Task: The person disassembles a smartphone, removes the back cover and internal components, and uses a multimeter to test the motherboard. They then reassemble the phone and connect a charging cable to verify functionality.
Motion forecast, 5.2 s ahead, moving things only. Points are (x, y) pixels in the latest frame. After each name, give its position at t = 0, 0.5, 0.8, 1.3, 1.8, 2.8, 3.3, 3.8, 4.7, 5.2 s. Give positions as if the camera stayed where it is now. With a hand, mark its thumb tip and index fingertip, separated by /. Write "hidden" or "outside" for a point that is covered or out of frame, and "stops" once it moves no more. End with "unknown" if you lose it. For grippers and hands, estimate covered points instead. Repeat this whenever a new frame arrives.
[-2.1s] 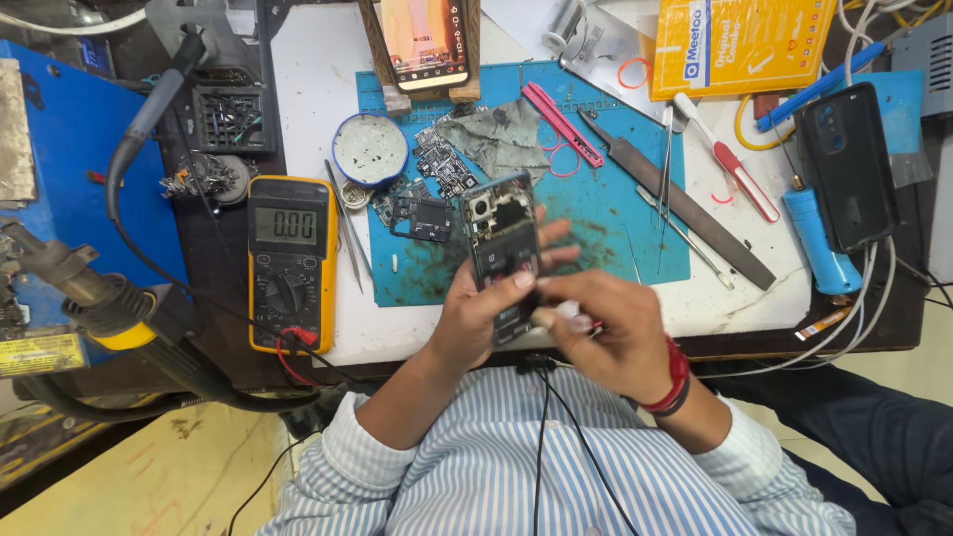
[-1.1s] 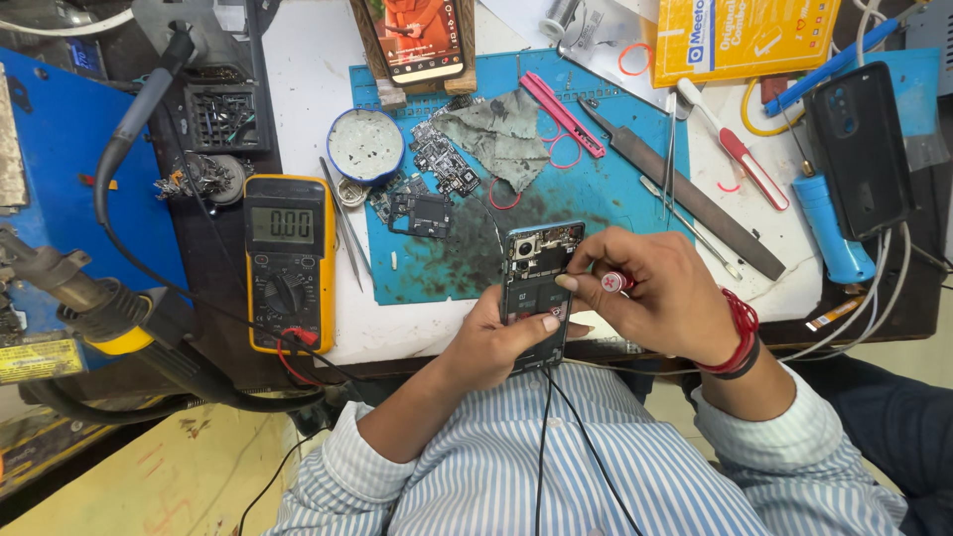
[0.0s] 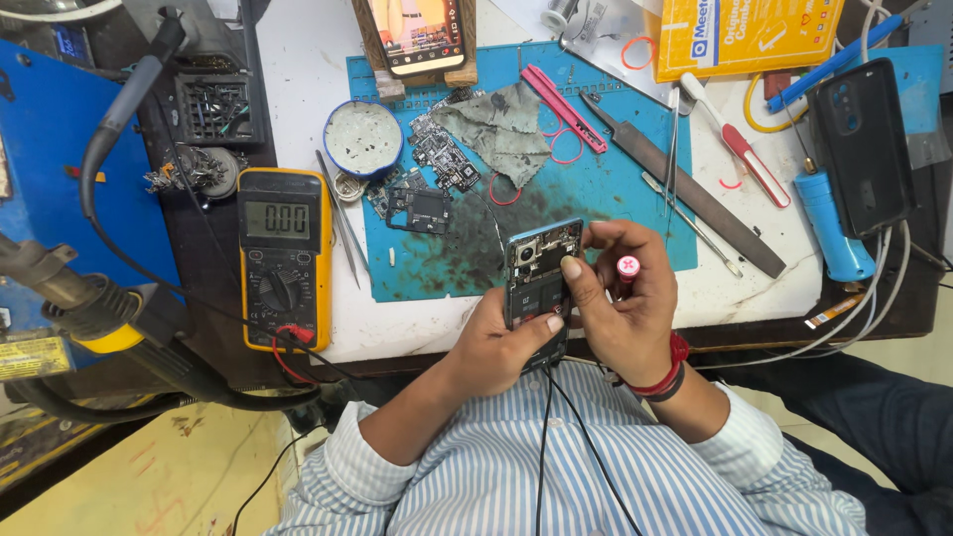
opened smartphone without back cover: (542, 293) (531, 292) (536, 291) (530, 288) (518, 272) (507, 286) (505, 287) (467, 266) (450, 248) (456, 247)
red precision screwdriver: (627, 270) (620, 256) (624, 257) (608, 239) (574, 333) (594, 357) (592, 359) (627, 177) (658, 175) (658, 175)
white charging cable: (759, 362) (759, 362) (759, 362) (759, 362) (759, 362) (759, 362) (759, 362) (759, 362) (739, 391) (728, 382)
left hand: (557, 322)/(560, 321) (548, 317)/(564, 280) (552, 318)/(569, 290) (553, 305)/(565, 294) (425, 272)/(516, 209) (502, 266)/(512, 251) (499, 269)/(505, 252) (447, 249)/(454, 235) (417, 228)/(419, 207) (418, 226)/(426, 211)
right hand: (569, 266)/(597, 229) (566, 259)/(590, 221) (565, 261)/(599, 212) (558, 252)/(585, 219) (539, 323)/(545, 285) (549, 330)/(557, 310) (546, 334)/(551, 311) (599, 258)/(619, 234) (578, 383)/(568, 348) (553, 327)/(545, 316)

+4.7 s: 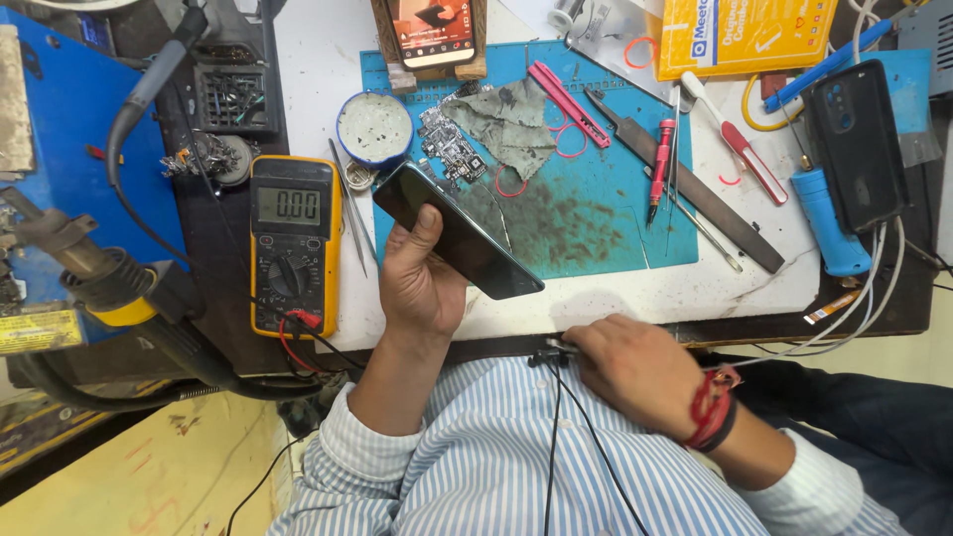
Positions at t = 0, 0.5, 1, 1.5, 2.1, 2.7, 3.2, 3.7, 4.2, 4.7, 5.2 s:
opened smartphone without back cover: (459, 234) (465, 233) (462, 230) (462, 229) (496, 247) (538, 267) (544, 257) stops
white charging cable: (744, 362) (726, 347) (724, 349) (724, 351) (725, 353) (732, 356) (746, 351) stops
left hand: (427, 213)/(429, 193) (429, 211)/(436, 197) (420, 208)/(432, 195) (419, 207)/(431, 196) (472, 227)/(476, 206) (538, 248)/(543, 244) (529, 231)/(537, 229) stops
right hand: (582, 373)/(572, 338) (559, 314)/(550, 304) (555, 309)/(546, 298) (552, 303)/(551, 290) (547, 316)/(565, 290) (596, 289)/(548, 278) (588, 267)/(551, 266) (586, 268)/(552, 268) (583, 271)/(550, 270) stops

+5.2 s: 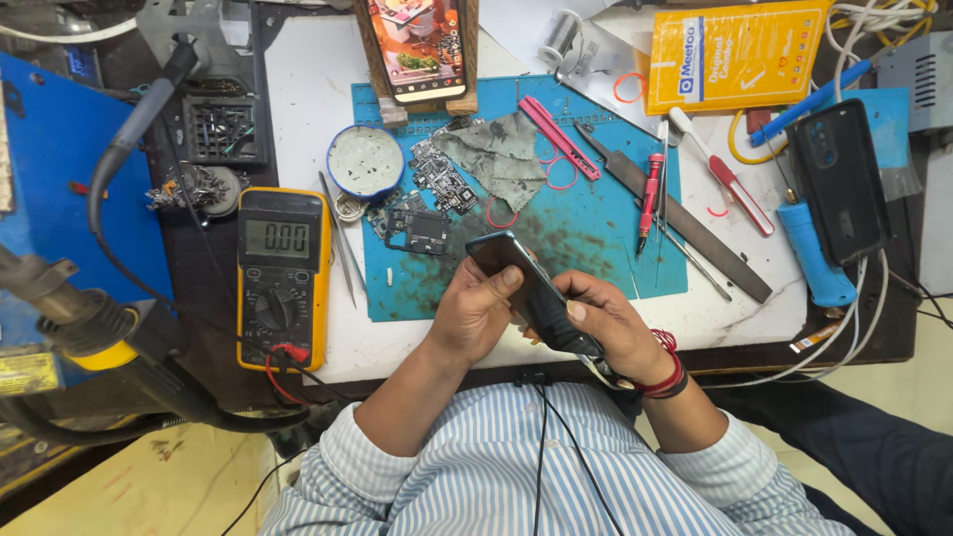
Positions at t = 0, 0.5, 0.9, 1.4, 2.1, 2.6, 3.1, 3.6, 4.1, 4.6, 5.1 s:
opened smartphone without back cover: (533, 293) (530, 292) (532, 294) (532, 293) (532, 293) (531, 294) (530, 294) (535, 279) (522, 327) (528, 334) (528, 335)
white charging cable: (736, 384) (734, 384) (735, 385) (732, 385) (734, 387) (730, 388) (729, 387) (732, 393) (716, 383) stops
left hand: (514, 269)/(524, 260) (512, 272)/(525, 262) (511, 272)/(526, 264) (511, 270)/(527, 265) (512, 271)/(525, 264) (512, 272)/(523, 263) (511, 271)/(524, 264) (528, 313)/(513, 224) (533, 329)/(567, 285) (544, 342)/(572, 294) (545, 342)/(571, 296)
right hand: (570, 308)/(541, 302) (569, 309)/(538, 301) (571, 309)/(539, 303) (570, 308)/(540, 302) (569, 307)/(540, 303) (569, 309)/(540, 301) (570, 308)/(540, 304) (548, 323)/(558, 292) (575, 364)/(591, 338) (585, 352)/(596, 336) (584, 350)/(591, 336)

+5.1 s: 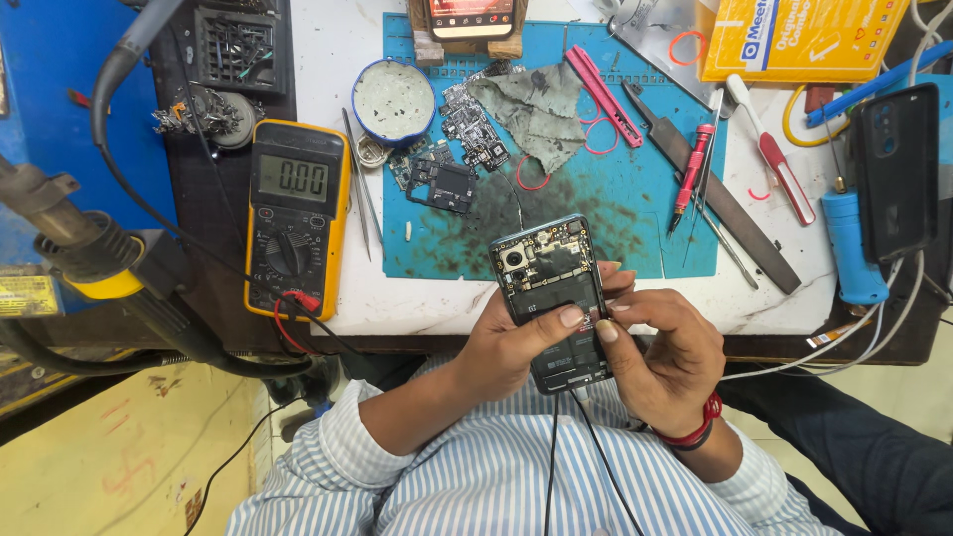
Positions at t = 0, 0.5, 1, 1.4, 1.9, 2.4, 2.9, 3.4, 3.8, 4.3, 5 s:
opened smartphone without back cover: (554, 304) (555, 304) (556, 302) (556, 298) (555, 297) (539, 277) (562, 294) (577, 302) (603, 306) (636, 292) (637, 288)
left hand: (574, 312)/(604, 267) (579, 316)/(605, 268) (582, 320)/(599, 258) (579, 316)/(597, 252) (579, 313)/(597, 250) (553, 283)/(579, 229) (583, 311)/(605, 259) (582, 345)/(610, 300) (618, 328)/(631, 253) (672, 331)/(643, 243) (672, 324)/(643, 239)
right hand: (609, 324)/(620, 310) (609, 321)/(621, 307) (607, 313)/(618, 300) (605, 306)/(614, 293) (603, 304)/(611, 288) (605, 305)/(607, 283) (592, 297)/(600, 277) (600, 297)/(599, 277) (628, 284)/(622, 261) (663, 258)/(648, 241) (659, 253)/(642, 234)

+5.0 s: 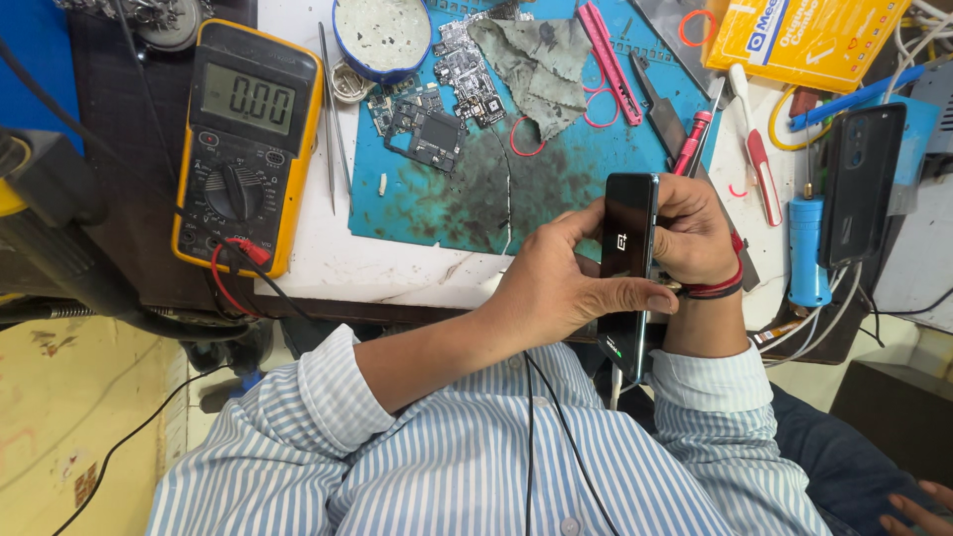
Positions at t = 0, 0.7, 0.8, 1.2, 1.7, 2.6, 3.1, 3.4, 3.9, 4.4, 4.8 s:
opened smartphone without back cover: (627, 271) (606, 278) (598, 283) (598, 291) (624, 283) (614, 263) (605, 259) (607, 262) (583, 234) (581, 210) (576, 210)
left hand: (673, 309)/(640, 220) (619, 319)/(628, 186) (607, 324)/(625, 194) (593, 336)/(620, 207) (647, 331)/(648, 229) (651, 298)/(625, 200) (638, 285)/(620, 209) (640, 291)/(624, 212) (615, 256)/(598, 185) (560, 206)/(572, 191) (552, 210)/(561, 199)
right hand: (650, 237)/(633, 217) (618, 256)/(627, 230) (612, 267)/(623, 241) (609, 287)/(620, 261) (634, 270)/(641, 249) (640, 246)/(644, 206) (625, 240)/(629, 218) (628, 239)/(633, 228) (666, 245)/(644, 221) (629, 263)/(612, 246) (624, 266)/(612, 238)

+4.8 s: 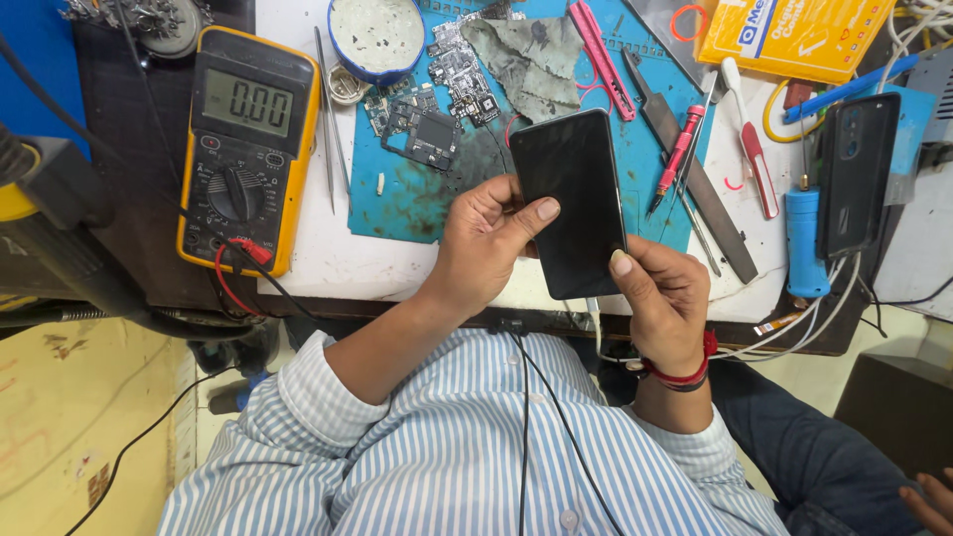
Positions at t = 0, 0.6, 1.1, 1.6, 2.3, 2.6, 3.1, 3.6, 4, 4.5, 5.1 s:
opened smartphone without back cover: (570, 205) (569, 206) (561, 219) (564, 233) (571, 238) (568, 247) (560, 227) (556, 248) (557, 249) (557, 247) (578, 211)
left hand: (547, 206)/(555, 195) (550, 205)/(558, 194) (528, 191)/(538, 185) (543, 209)/(550, 190) (531, 229)/(537, 190) (529, 244)/(532, 222) (512, 219)/(514, 202) (474, 246)/(508, 223) (475, 252)/(511, 224) (476, 251)/(510, 224) (518, 216)/(510, 199)
right hand: (619, 260)/(607, 232) (617, 263)/(608, 239) (593, 271)/(591, 252) (583, 278)/(594, 261) (591, 281)/(607, 256) (597, 281)/(606, 256) (594, 246)/(604, 224) (567, 283)/(583, 253) (561, 285)/(582, 255) (565, 281)/(583, 252) (757, 176)/(760, 158)

